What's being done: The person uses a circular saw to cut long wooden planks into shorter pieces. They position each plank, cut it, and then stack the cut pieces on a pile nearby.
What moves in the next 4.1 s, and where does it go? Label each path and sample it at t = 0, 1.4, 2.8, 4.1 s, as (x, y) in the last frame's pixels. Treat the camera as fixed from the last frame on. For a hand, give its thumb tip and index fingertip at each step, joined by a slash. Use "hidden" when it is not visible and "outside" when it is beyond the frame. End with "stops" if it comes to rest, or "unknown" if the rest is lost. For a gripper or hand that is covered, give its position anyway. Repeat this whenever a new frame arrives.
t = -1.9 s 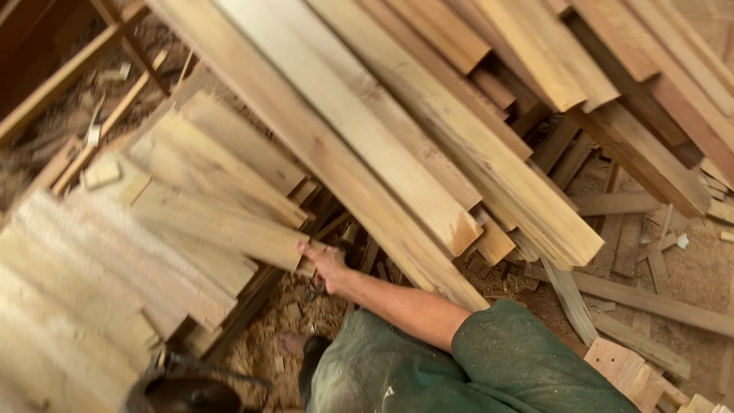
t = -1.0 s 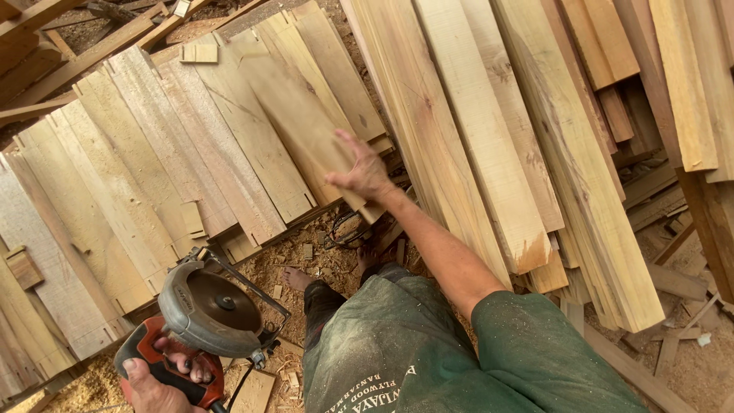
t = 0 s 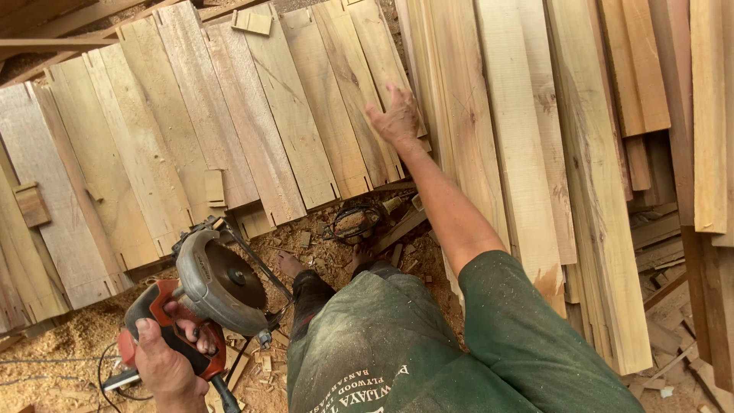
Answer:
red and grey circular saw: (206, 301) (195, 297) (248, 267) (251, 254)
short yellowish wooden plank: (385, 69) (391, 84) stops
left hand: (139, 315)/(175, 302) (147, 322)/(180, 305) (213, 267)/(230, 255) (246, 248)/(263, 219)
right hand: (371, 106)/(392, 83) (340, 165)/(353, 120) (370, 151)/(384, 113) (359, 118)/(374, 78)

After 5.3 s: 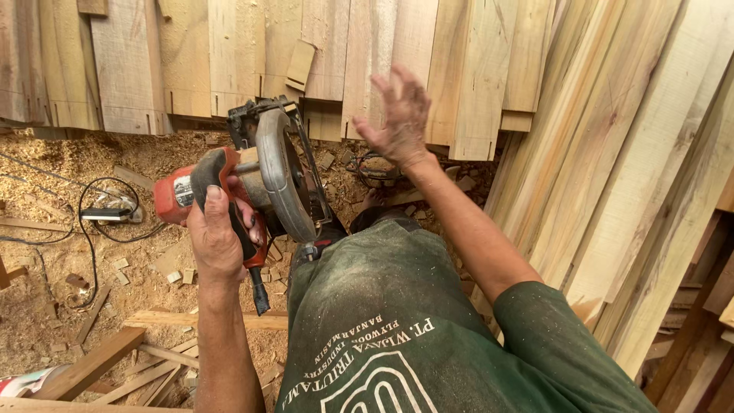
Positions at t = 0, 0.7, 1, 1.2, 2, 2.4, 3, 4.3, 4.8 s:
red and grey circular saw: (255, 184) (238, 176) (237, 172) (226, 165) (205, 206) (168, 212) (174, 163) (179, 137) (176, 132)
short pale plank with slotted ends: (484, 69) (484, 69) (484, 69) (487, 34) (369, 61) (356, 56) (361, 56) (367, 54) (367, 53)
small thin wooden offcut: (300, 65) (312, 75) hidden hidden hidden hidden hidden hidden hidden
left hand: (212, 189)/(240, 182) (215, 192)/(240, 184) (219, 199)/(240, 186) (219, 200)/(233, 183) (178, 224)/(208, 216) (127, 233)/(172, 213) (107, 155)/(165, 152) (101, 121)/(159, 137) (101, 114)/(157, 133)
right hand: (360, 115)/(380, 76) (317, 62)/(318, 40) unknown

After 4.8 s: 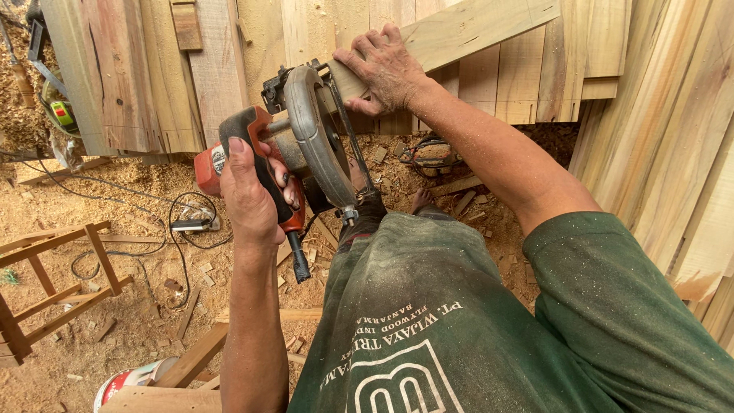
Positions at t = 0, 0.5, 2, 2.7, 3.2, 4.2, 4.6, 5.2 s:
red and grey circular saw: (284, 149) (281, 141) (269, 105) (264, 88) (254, 75) (283, 146) (287, 153) (235, 189)
left hand: (230, 143)/(267, 152) (227, 136)/(265, 145) (207, 98)/(245, 112) (196, 76)/(240, 95) (185, 49)/(229, 75) (219, 139)/(262, 145) (229, 148)/(267, 155) (174, 206)/(219, 193)
right hand: (349, 105)/(340, 50) (350, 105)/(340, 51) (351, 108)/(340, 53) (349, 108)/(341, 53) (351, 109)/(340, 54) (345, 108)/(338, 51) (346, 106)/(337, 51) (323, 132)/(305, 70)

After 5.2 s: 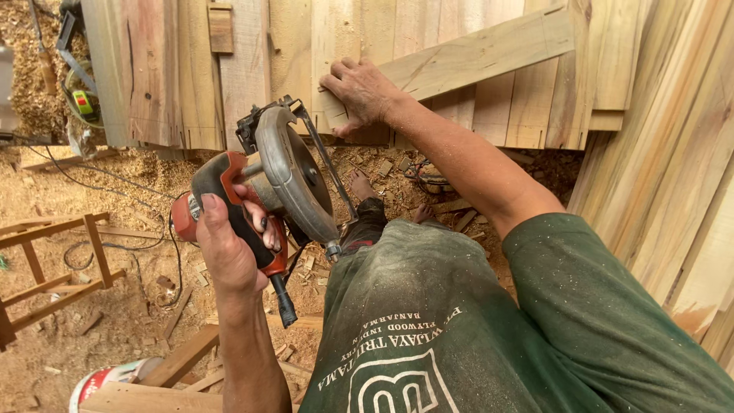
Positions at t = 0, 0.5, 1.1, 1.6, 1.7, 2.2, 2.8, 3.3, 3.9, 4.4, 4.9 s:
red and grey circular saw: (262, 186) (256, 203) (260, 216) (259, 227) (261, 225) (267, 228) (278, 215) (307, 183) (318, 162) (315, 156) (311, 152)
short pale plank with slotted ends: (447, 68) (442, 70) (444, 81) (451, 110) (454, 106) (453, 98) (446, 90) (445, 68) (452, 67) stops
small rectangular wooden offcut: hidden (347, 35) (362, 43) stops
left hand: (205, 197)/(245, 189) (205, 213)/(244, 202) (212, 223)/(249, 208) (212, 238)/(249, 220) (213, 239)/(249, 222) (218, 241)/(254, 229) (229, 226)/(265, 212) (260, 184)/(293, 180) (270, 163)/(302, 163) (267, 156)/(297, 160) (266, 149)/(295, 157)
right hand: (340, 140)/(328, 80) (335, 65)/(356, 5) (437, 107)/(439, 53) (444, 114)/(457, 104) (445, 114)/(458, 106) (442, 114)/(454, 84) (388, 123)/(391, 78) (368, 118)/(363, 62) stops

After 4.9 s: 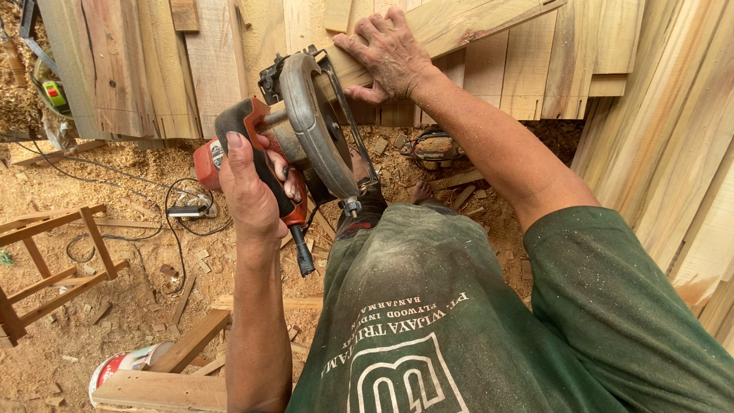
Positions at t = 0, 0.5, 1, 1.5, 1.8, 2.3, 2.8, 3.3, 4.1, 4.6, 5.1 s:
red and grey circular saw: (282, 138) (279, 129) (278, 122) (276, 119) (274, 112) (270, 104) (266, 99) (264, 92) (258, 74) (252, 62) (237, 31)
left hand: (230, 137)/(266, 144) (225, 127)/(263, 135) (222, 124)/(261, 134) (219, 120)/(258, 130) (215, 114)/(256, 125) (210, 102)/(251, 115) (208, 94)/(249, 108) (204, 84)/(246, 100) (194, 65)/(238, 85) (186, 42)/(230, 68) outside/(214, 29)

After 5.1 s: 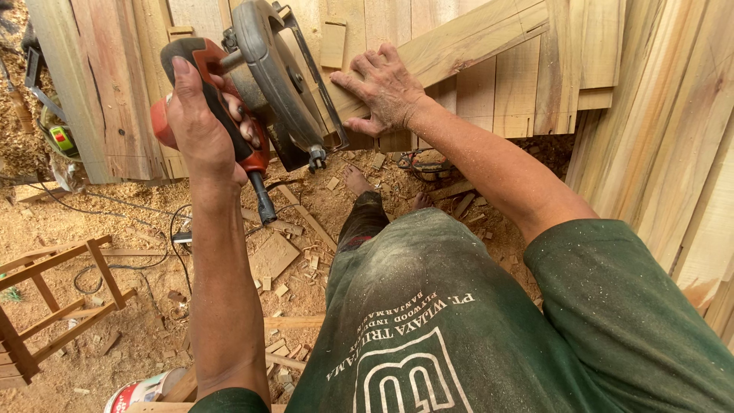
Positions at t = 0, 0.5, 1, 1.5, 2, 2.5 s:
red and grey circular saw: (243, 86) (232, 168) (219, 238) (227, 252) (234, 249) (234, 261)
short pale plank with slotted ends: (427, 61) (425, 61) (420, 37) (423, 65) (414, 70) (416, 69)
small wooden block offcut: hidden hidden hidden hidden (316, 83) (318, 8)
left hand: (178, 65)/(221, 85) (162, 178)/(214, 167) (161, 267)/(205, 238) (175, 279)/(213, 254) (176, 275)/(213, 248) (184, 289)/(219, 263)
right hand: (351, 125)/(339, 72) (354, 136)/(336, 72) (338, 101)/(339, 58) (342, 142)/(319, 80) (309, 114)/(307, 57) (379, 114)/(368, 47)

